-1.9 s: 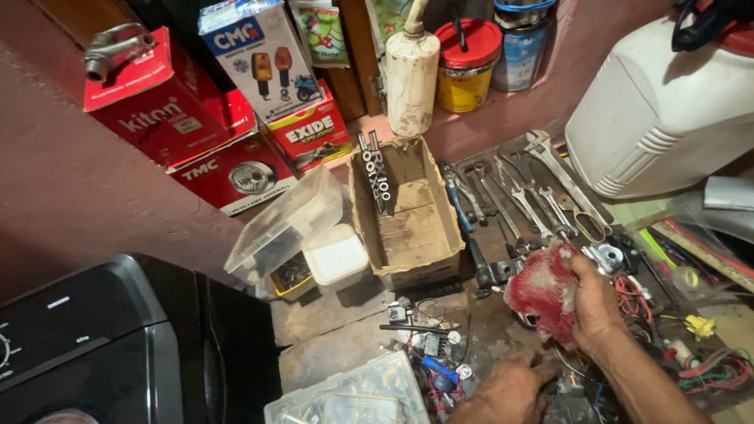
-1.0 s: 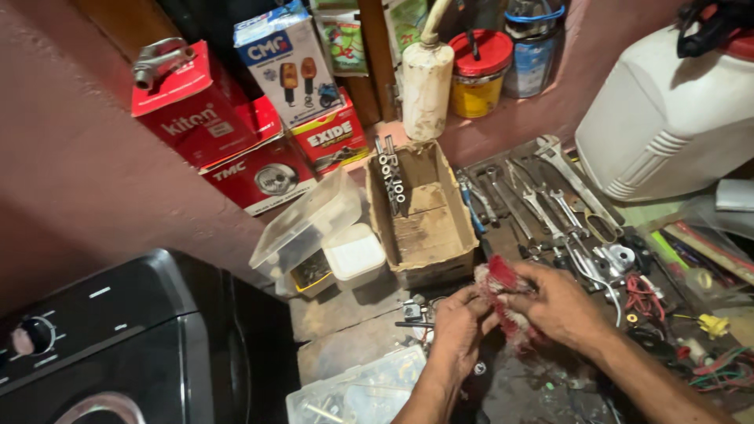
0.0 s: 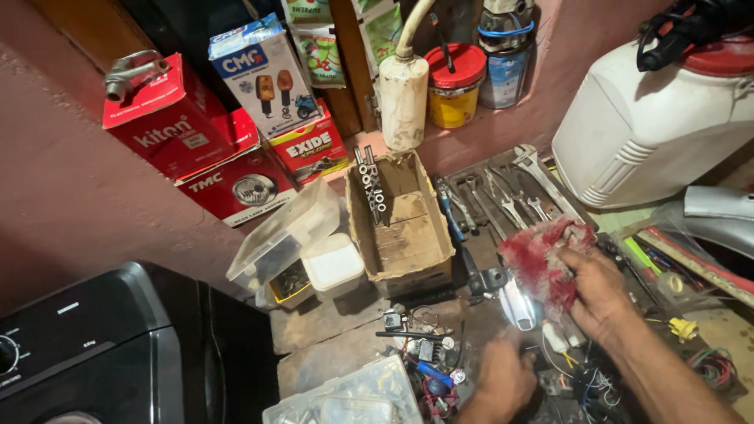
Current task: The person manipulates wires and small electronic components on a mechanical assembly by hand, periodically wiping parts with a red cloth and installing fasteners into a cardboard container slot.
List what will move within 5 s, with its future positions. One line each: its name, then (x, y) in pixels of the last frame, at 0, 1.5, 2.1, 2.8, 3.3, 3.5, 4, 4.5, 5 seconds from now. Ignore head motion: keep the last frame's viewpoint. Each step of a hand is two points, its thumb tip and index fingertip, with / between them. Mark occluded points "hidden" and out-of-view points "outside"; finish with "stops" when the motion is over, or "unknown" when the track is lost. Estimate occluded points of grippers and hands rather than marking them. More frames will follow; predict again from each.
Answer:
red cloth: (544, 259) (464, 312) (415, 307) (430, 319) (432, 312) (459, 297) (516, 263) (535, 262) (522, 271)
black relay block: hidden (398, 312) (390, 340) (387, 323) (386, 324) (425, 343) (499, 347) (524, 336) (530, 339)
left hand: (529, 358)/(523, 341) (403, 333)/(386, 303) (405, 348)/(396, 326) (391, 337)/(384, 319) (395, 336)/(385, 325) (435, 354)/(413, 341) (513, 353)/(488, 348) (541, 337)/(511, 334) (548, 339)/(512, 336)
right hand: (561, 249)/(551, 239) (476, 291)/(469, 286) (419, 321)/(416, 296) (437, 303)/(431, 289) (421, 314)/(420, 296) (447, 287)/(446, 274) (516, 275)/(515, 257) (524, 275)/(522, 262) (518, 282)/(517, 263)

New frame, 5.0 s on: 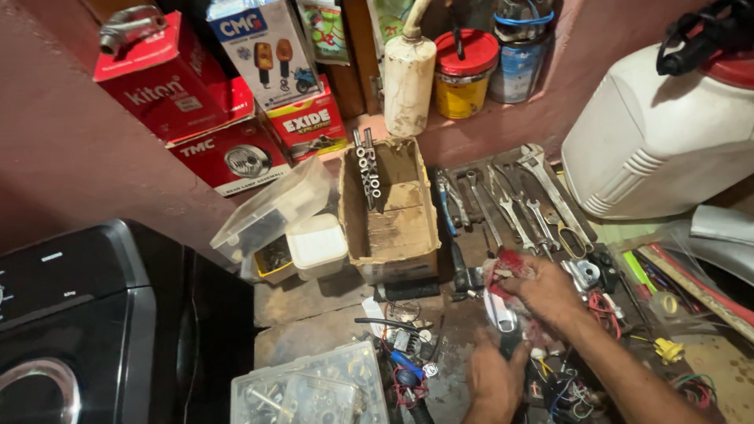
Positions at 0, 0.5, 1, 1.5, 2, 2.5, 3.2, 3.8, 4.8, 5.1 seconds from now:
red cloth: (510, 273) (512, 293) (512, 286) (480, 310) (488, 332) (424, 310) (467, 312) (566, 273) (487, 288) (482, 303)
black relay block: (509, 343) (515, 341) (523, 349) stops
small metal contact plate: hidden hidden hidden hidden (421, 305) (407, 313) (443, 330) (499, 351) hidden hidden
left hand: (527, 345)/(491, 338) (536, 354)/(503, 341) (511, 347)/(487, 343) (414, 328)/(414, 316) (418, 306)/(414, 307) (417, 324)/(418, 324) (439, 325)/(441, 324) (497, 348)/(487, 340) (437, 336)/(433, 316) (416, 344)/(420, 324)
right hand: (504, 284)/(506, 265) (503, 292)/(504, 272) (506, 288)/(507, 273) (470, 302)/(468, 286) (486, 316)/(480, 306) (428, 328)/(434, 297) (456, 317)/(456, 308) (555, 269)/(556, 259) (477, 293)/(477, 287) (472, 307)/(473, 297)

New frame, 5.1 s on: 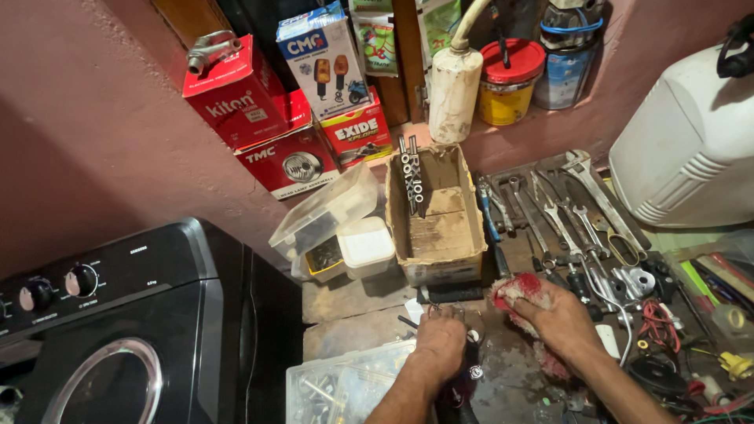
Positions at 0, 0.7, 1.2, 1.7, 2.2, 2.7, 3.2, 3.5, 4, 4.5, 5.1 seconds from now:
red cloth: (524, 300) (465, 311) (422, 309) (468, 315) (601, 266) (629, 265) (615, 263) (586, 267) (514, 300) (454, 311) (452, 349)
small black switch block: hidden (451, 333) (453, 333) (454, 333) (498, 324) (518, 315) (524, 316) (532, 322) hidden hidden hidden
left hand: (455, 341)/(459, 321) (466, 341)/(458, 308) (443, 303)/(452, 295) (449, 308)/(460, 309) (513, 327)/(501, 316) (532, 325)/(497, 300) (532, 325)/(511, 309) (481, 308)/(475, 301) (486, 352)/(477, 325) (440, 323)/(433, 313) (453, 363)/(455, 356)
right hand: (515, 304)/(515, 295) (476, 321)/(484, 304) (459, 336)/(456, 286) (489, 327)/(484, 308) (596, 257)/(601, 246) (595, 270)/(597, 262) (571, 275)/(571, 269) (556, 272)/(576, 262) (517, 290)/(511, 297) (485, 288)/(492, 291) (485, 336)/(489, 333)

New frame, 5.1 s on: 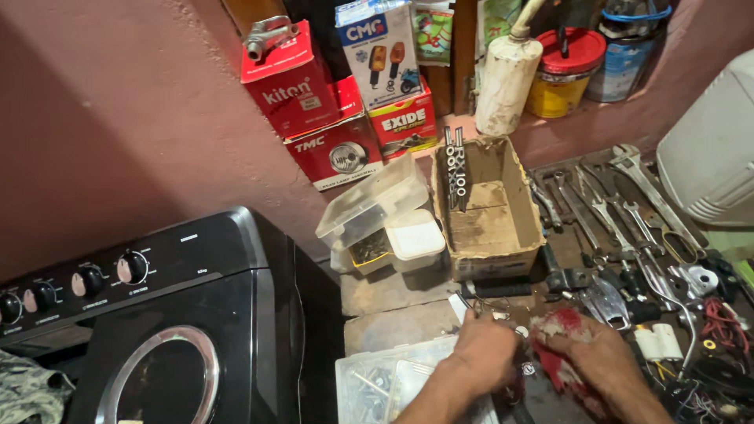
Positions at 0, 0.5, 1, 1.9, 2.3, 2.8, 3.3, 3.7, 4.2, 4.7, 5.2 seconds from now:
red cloth: (558, 344) (576, 348) (581, 317) (551, 309) (535, 308) (540, 339) (534, 335) (534, 335) (534, 335) (534, 335) (542, 339)
black switch with metal tip: hidden (514, 344) (538, 306) (525, 296) (486, 293) (482, 296) (525, 298) (592, 302) (629, 269) (626, 262) (621, 269)
left hand: (507, 359)/(508, 352) (523, 406)/(523, 396) (541, 310)/(541, 302) (519, 297)/(519, 274) (503, 296)/(505, 277) (489, 292)/(481, 282) (527, 300)/(514, 292) (587, 307)/(574, 295) (610, 300)/(600, 289) (586, 296)/(577, 288) (503, 309)/(501, 302)
right hand: (542, 333)/(543, 330) (560, 339)/(569, 341) (606, 305)/(562, 317) (543, 294)/(536, 281) (523, 334)/(524, 287) (533, 320)/(539, 303) (525, 328)/(532, 307) (591, 324)/(603, 312) (620, 282)/(642, 275) (621, 278)/(645, 264) (519, 358)/(514, 304)

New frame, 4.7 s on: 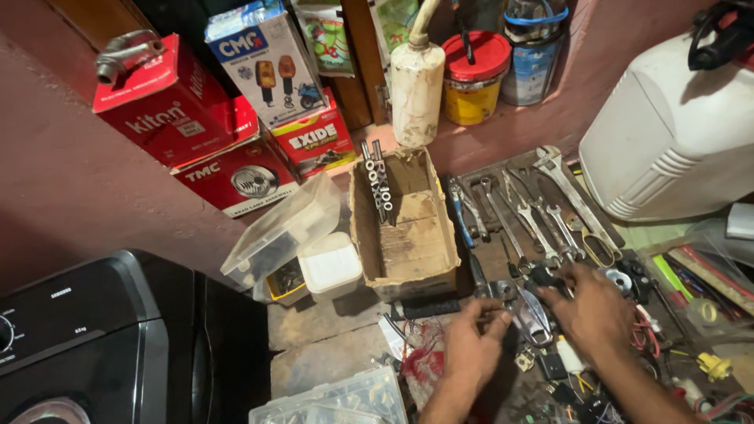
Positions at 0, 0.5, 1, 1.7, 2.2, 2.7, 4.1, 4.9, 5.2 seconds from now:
red cloth: (424, 363) (441, 387) (444, 370) (493, 366) (447, 324) (438, 348) (436, 323) stops
Yamaha emblem: (428, 309) (428, 309) (428, 309) (445, 310) (420, 305) (395, 297) (409, 225) (409, 190) (409, 188)
left hand: (506, 318)/(499, 309) (426, 338)/(424, 330) (385, 342)/(384, 337) (430, 324)/(432, 321) (419, 329)/(416, 312) (388, 304)/(394, 297) (399, 228)/(399, 225) (394, 212)/(384, 197) (396, 229)/(391, 214)
right hand: (542, 293)/(565, 276) (444, 390)/(438, 331) (470, 351)/(475, 332) (530, 339)/(513, 331) (462, 310)/(466, 274) (454, 311)/(452, 297) (412, 207)/(414, 190) (405, 169)/(408, 159) (406, 172)/(402, 163)

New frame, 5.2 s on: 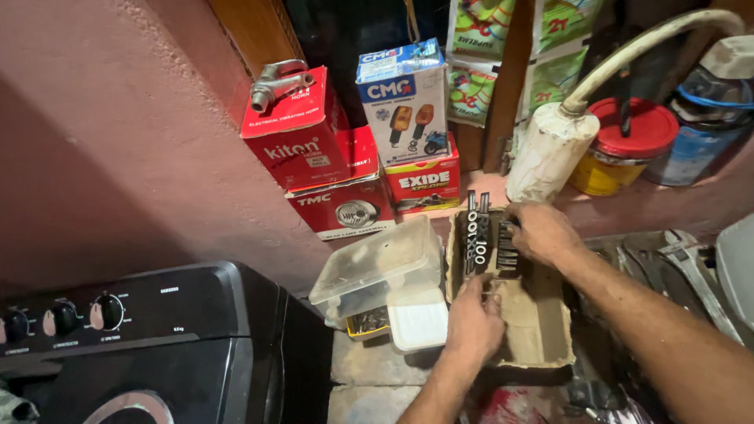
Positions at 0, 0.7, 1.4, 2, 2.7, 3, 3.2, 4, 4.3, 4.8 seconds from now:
red cloth: (518, 406) (518, 406) (518, 406) (518, 406) outside outside (518, 423) (544, 422) (512, 421) outside
Yamaha emblem: (508, 245) (499, 246) (497, 240) (496, 236) (495, 247) stops
blue-handled tool: outside outside outside outside outside outside outside (498, 401) (496, 402) (491, 403)
left hand: (493, 296)/(488, 276) (507, 301)/(499, 286) (508, 304)/(502, 291) (499, 323)/(492, 322) outside/(478, 411) outside outside (496, 414)/(506, 402) (493, 411)/(497, 402) (479, 402)/(493, 405)
right hand: (512, 230)/(508, 217) (510, 235)/(504, 219) (508, 235)/(503, 218) (506, 252)/(504, 240) outside/(498, 403) outside/(531, 407) outside/(541, 413) (582, 421)/(579, 399) (533, 420)/(526, 390) outside/(535, 406)

